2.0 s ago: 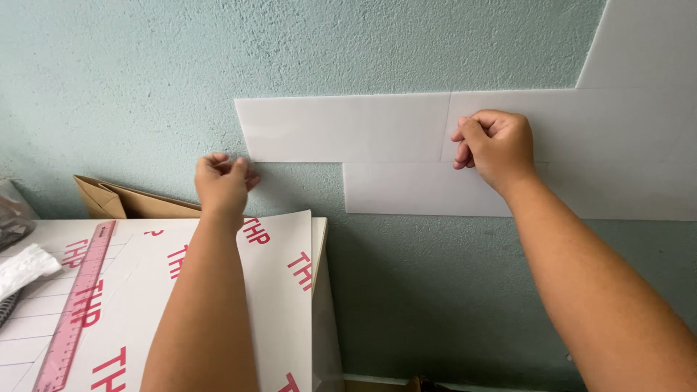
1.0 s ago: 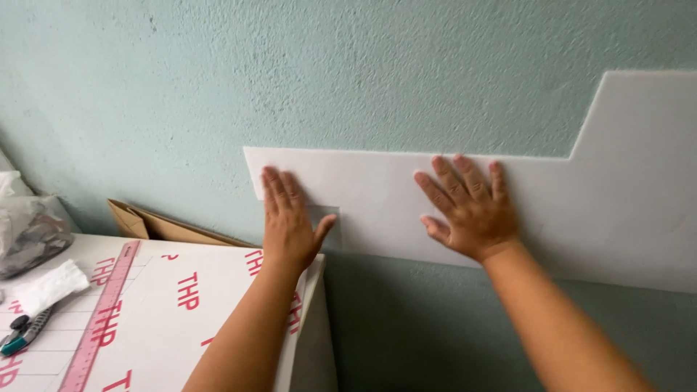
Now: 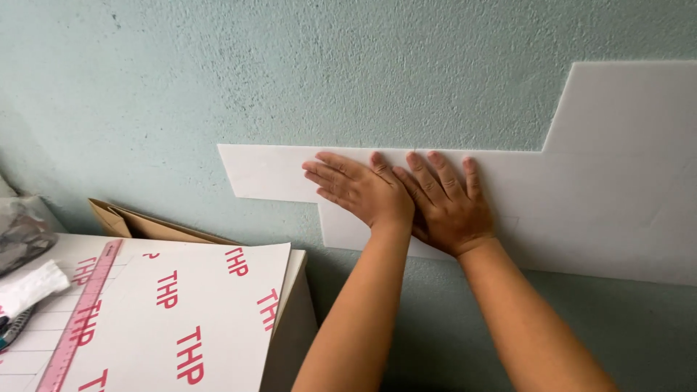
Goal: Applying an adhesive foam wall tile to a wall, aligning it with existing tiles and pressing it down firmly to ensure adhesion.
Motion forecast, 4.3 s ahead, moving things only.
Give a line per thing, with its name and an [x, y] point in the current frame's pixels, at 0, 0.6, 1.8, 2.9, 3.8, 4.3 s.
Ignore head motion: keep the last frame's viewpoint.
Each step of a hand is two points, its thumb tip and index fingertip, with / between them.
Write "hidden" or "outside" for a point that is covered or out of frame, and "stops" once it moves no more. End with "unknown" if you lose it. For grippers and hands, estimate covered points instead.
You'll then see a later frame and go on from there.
left hand: [372, 152]/[319, 156] [281, 149]/[228, 155] [284, 126]/[227, 149] [434, 205]/[402, 143] [464, 183]/[410, 121] [462, 188]/[417, 125]
right hand: [403, 208]/[394, 170] [401, 213]/[394, 172] [432, 217]/[421, 179] [486, 218]/[494, 175] [489, 221]/[498, 176] [551, 181]/[594, 114]

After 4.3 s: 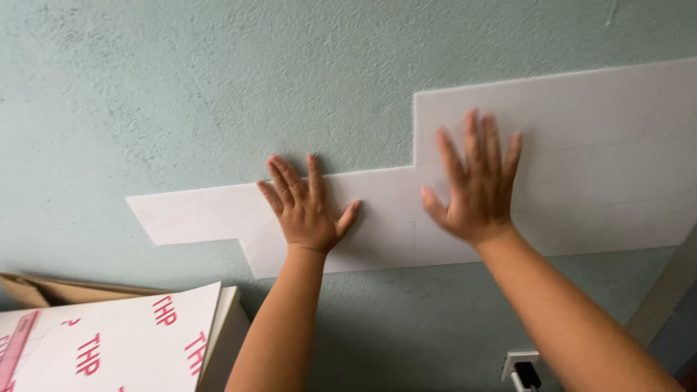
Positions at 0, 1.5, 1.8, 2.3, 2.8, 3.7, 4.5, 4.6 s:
left hand: [361, 203]/[309, 155] [333, 206]/[313, 177] [334, 207]/[281, 189] [210, 175]/[156, 204] [229, 177]/[161, 199] [205, 207]/[131, 198] [240, 228]/[183, 198] [253, 237]/[207, 196]
right hand: [422, 188]/[437, 130] [436, 179]/[461, 129] [436, 180]/[464, 132] [438, 182]/[465, 133] [321, 240]/[301, 202] [313, 244]/[307, 201] [251, 224]/[223, 186] [251, 222]/[223, 183]

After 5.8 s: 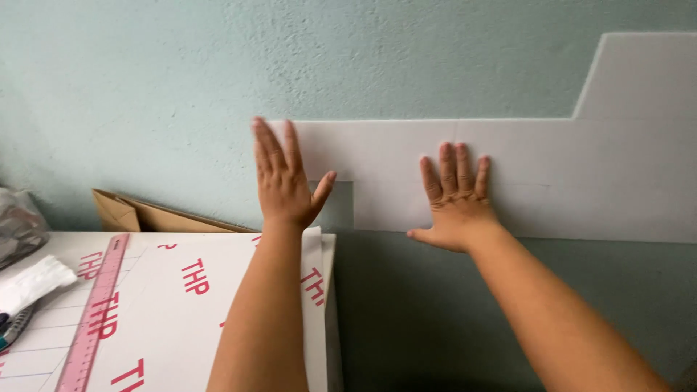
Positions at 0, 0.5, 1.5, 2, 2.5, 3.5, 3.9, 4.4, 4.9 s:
left hand: [338, 172]/[283, 123] [353, 178]/[317, 123] [327, 187]/[306, 139] [330, 182]/[302, 131] [377, 195]/[385, 145] [318, 164]/[304, 126] [318, 168]/[309, 149] [338, 157]/[315, 152] [370, 176]/[374, 132]
right hand: [411, 237]/[423, 157] [407, 240]/[426, 161] [472, 232]/[469, 166] [456, 241]/[449, 179] [446, 230]/[453, 176] [460, 234]/[486, 161] stops

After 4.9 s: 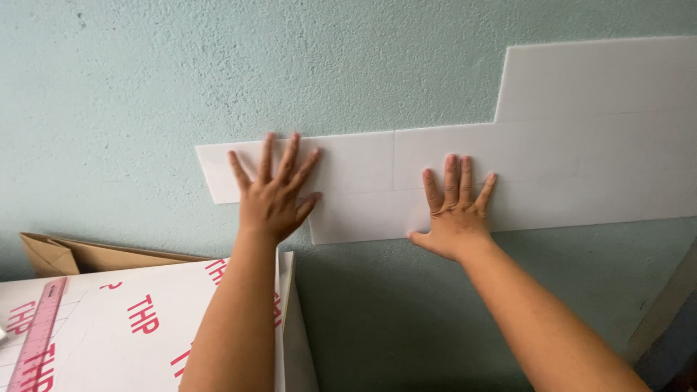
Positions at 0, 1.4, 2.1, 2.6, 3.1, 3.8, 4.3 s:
left hand: [319, 193]/[317, 150] [321, 205]/[313, 155] [527, 140]/[558, 72] [590, 139]/[596, 83] [591, 138]/[594, 83] [582, 139]/[593, 85] [581, 141]/[588, 89]
right hand: [414, 238]/[427, 168] [488, 178]/[516, 109] [595, 137]/[598, 76] [675, 102]/outside [633, 145]/[688, 69] [685, 94]/outside [605, 115]/[650, 58]

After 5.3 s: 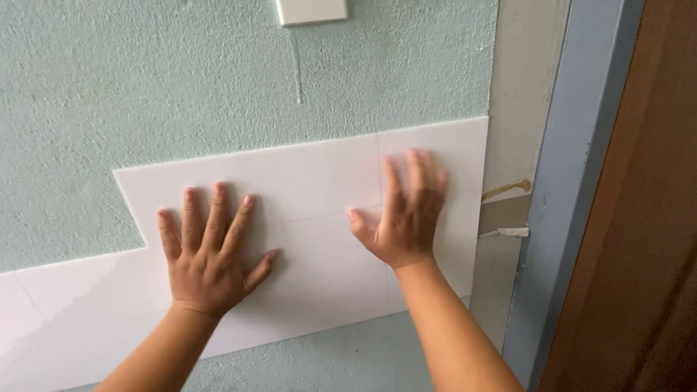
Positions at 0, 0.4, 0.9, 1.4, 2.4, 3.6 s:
left hand: [274, 253]/[252, 199] [279, 254]/[250, 199] [276, 250]/[219, 211] [264, 248]/[233, 202] outside outside
right hand: [351, 211]/[386, 158] [358, 208]/[412, 159] [365, 223]/[391, 201] [368, 225]/[382, 201] [248, 250]/[250, 201] [54, 359]/[32, 313]

